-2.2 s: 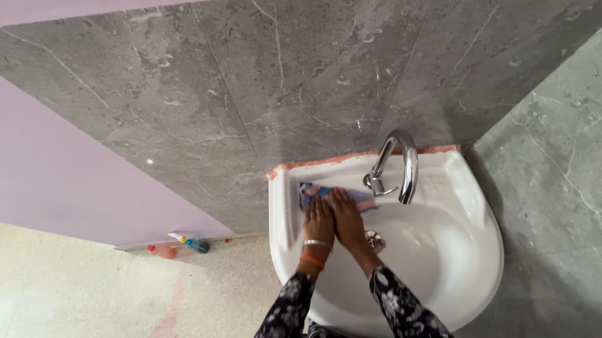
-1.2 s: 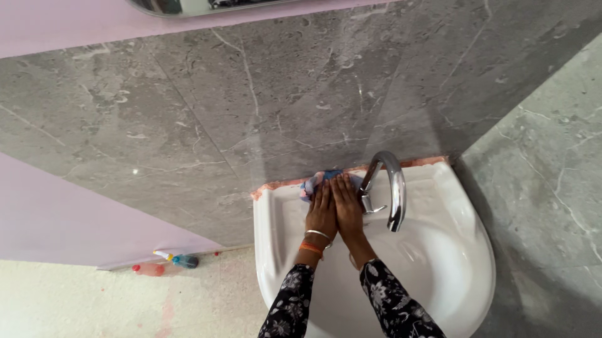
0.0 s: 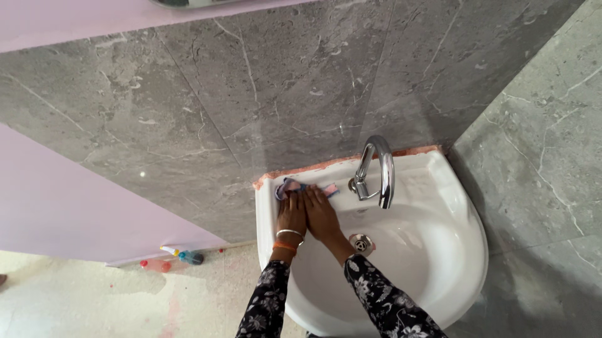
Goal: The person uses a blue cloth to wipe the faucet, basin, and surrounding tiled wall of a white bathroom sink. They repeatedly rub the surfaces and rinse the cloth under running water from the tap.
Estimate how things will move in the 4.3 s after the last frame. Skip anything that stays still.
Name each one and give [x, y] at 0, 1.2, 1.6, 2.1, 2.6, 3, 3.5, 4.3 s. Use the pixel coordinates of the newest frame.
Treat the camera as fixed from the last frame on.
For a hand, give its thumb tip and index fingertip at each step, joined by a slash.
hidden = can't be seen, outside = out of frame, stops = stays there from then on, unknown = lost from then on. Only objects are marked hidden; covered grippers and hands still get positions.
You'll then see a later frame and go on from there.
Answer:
blue and pink cloth: [301, 189] [358, 207] [362, 211] [377, 179] [408, 195] [390, 185] [401, 182] [453, 244]
left hand: [302, 210]/[300, 192] [378, 229]/[375, 206] [395, 222]/[381, 198] [395, 221]/[383, 193] [418, 222]/[415, 208] [398, 208]/[390, 189] [409, 208]/[405, 188] [454, 277]/[454, 263]
right hand: [308, 210]/[306, 190] [391, 199]/[381, 189] [377, 172]/[372, 167] [390, 178]/[382, 168] [426, 192]/[423, 188] [404, 193]/[405, 184] [418, 194]/[417, 185] [465, 267]/[471, 253]

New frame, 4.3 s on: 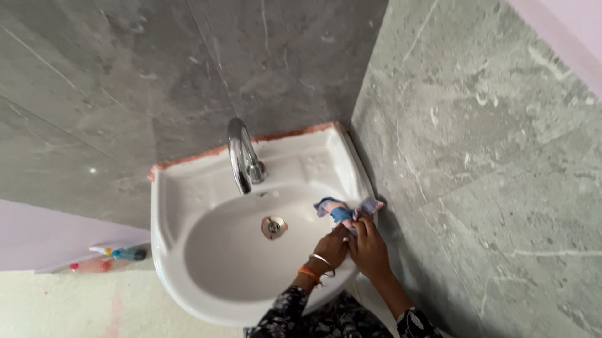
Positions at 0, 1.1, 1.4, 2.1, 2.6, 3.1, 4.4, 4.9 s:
blue and pink cloth: [344, 213] [320, 263] [327, 242] [295, 277] [240, 278] [213, 227] [232, 193] [216, 215]
left hand: [347, 244]/[350, 230] [321, 284]/[316, 267] [346, 261]/[342, 251] [299, 293]/[292, 293] [242, 293]/[235, 286] [213, 253]/[214, 236] [233, 200]/[226, 179] [217, 230]/[210, 209]
right hand: [348, 235]/[354, 221] [324, 268]/[332, 262] [335, 242]/[341, 239] [298, 274]/[307, 276] [249, 284]/[255, 283] [213, 262]/[211, 258] [228, 210]/[228, 208] [220, 248]/[220, 243]

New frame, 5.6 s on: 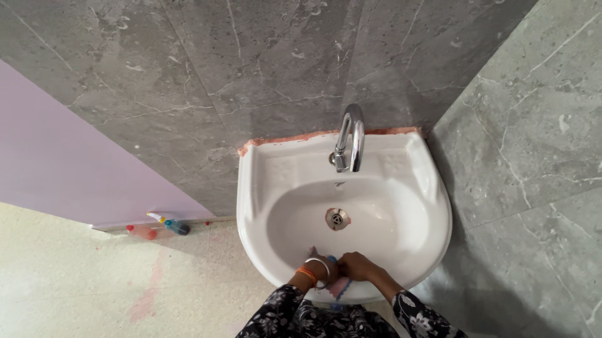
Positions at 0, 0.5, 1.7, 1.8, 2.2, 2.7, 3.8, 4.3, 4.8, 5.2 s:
blue and pink cloth: [335, 277] [359, 255] [296, 211] [300, 208] [322, 192] [377, 190] [362, 222] [383, 205] [382, 231] [361, 262]
left hand: [330, 283]/[334, 277] [368, 274]/[359, 263] [294, 238]/[295, 213] [296, 231]/[299, 209] [316, 211]/[323, 188] [365, 215]/[380, 188] [361, 250]/[362, 220] [403, 235]/[393, 204] [389, 260]/[392, 241] [354, 279]/[353, 272]
right hand: [338, 271]/[339, 271] [368, 254]/[370, 255] [294, 224]/[292, 218] [297, 220]/[296, 213] [318, 204]/[321, 202] [375, 201]/[379, 199] [376, 236]/[374, 231] [394, 203]/[391, 195] [395, 237]/[397, 231] [360, 275]/[366, 266]

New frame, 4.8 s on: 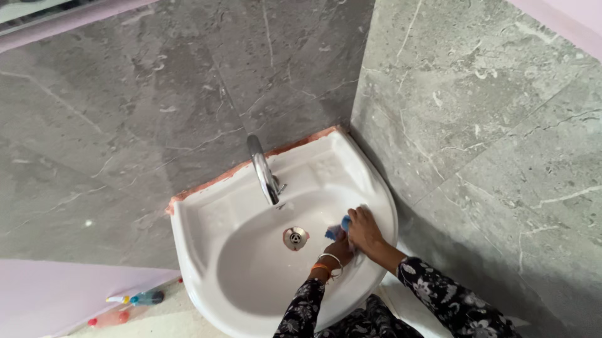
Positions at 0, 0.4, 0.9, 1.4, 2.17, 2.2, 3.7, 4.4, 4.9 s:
blue and pink cloth: [340, 228] [330, 265] [284, 294] [255, 246] [327, 191] [329, 192] [246, 263] [308, 279] [265, 250]
left hand: [356, 253]/[354, 233] [329, 283]/[327, 276] [287, 304]/[273, 300] [257, 266]/[255, 249] [315, 215]/[322, 194] [319, 211]/[326, 190] [261, 286]/[254, 268] [315, 288]/[298, 276] [282, 271]/[274, 256]
right hand: [352, 231]/[353, 224] [330, 279]/[335, 268] [289, 298]/[282, 291] [254, 260]/[254, 250] [322, 204]/[332, 199] [326, 203]/[336, 199] [254, 276]/[252, 263] [317, 278]/[317, 275] [273, 256]/[269, 246]

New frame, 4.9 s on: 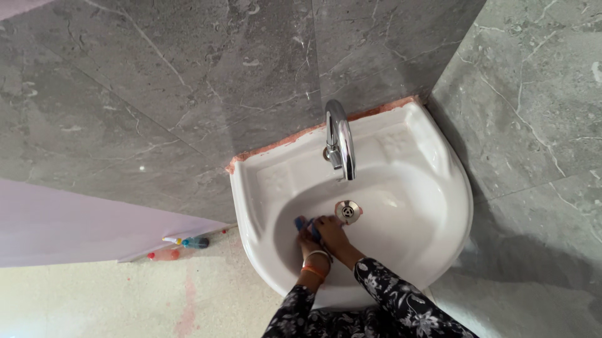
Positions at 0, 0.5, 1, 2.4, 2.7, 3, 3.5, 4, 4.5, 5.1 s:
blue and pink cloth: [309, 227] [341, 217] [353, 247] [368, 245] [370, 222] [366, 206] [386, 211] [395, 249] [325, 276] [288, 221]
left hand: [324, 249]/[317, 233] [338, 250]/[336, 223] [361, 271]/[361, 258] [384, 263]/[378, 254] [406, 243]/[397, 228] [402, 221]/[395, 209] [414, 230]/[415, 222] [401, 264]/[401, 264] [320, 288]/[314, 283] [287, 250]/[284, 227]
right hand: [317, 234]/[314, 223] [351, 217]/[349, 201] [355, 248]/[365, 240] [382, 244]/[379, 242] [387, 221]/[385, 213] [375, 205]/[363, 195] [396, 203]/[393, 199] [407, 252]/[407, 245] [328, 276]/[322, 264] [286, 228]/[289, 213]

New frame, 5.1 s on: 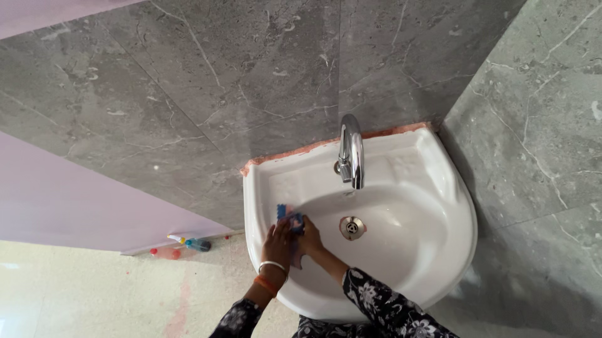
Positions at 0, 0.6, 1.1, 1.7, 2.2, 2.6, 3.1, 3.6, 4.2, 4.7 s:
blue and pink cloth: [293, 225] [296, 246] [367, 282] [391, 240] [361, 211] [392, 200] [381, 197] [428, 212] [427, 248] [397, 286]
left hand: [290, 253]/[290, 230] [296, 262]/[293, 241] [369, 290]/[358, 294] [421, 259]/[421, 249] [399, 219]/[394, 205] [428, 234]/[424, 223] [419, 236]/[414, 233] [432, 255]/[434, 242] [409, 277]/[412, 270] [378, 308]/[381, 299]
right hand: [291, 231]/[296, 217] [292, 253]/[295, 228] [365, 285]/[359, 276] [395, 233]/[390, 225] [359, 213]/[355, 209] [399, 209]/[392, 196] [389, 199]/[383, 191] [438, 216]/[437, 202] [435, 258]/[442, 244] [404, 292]/[410, 273]

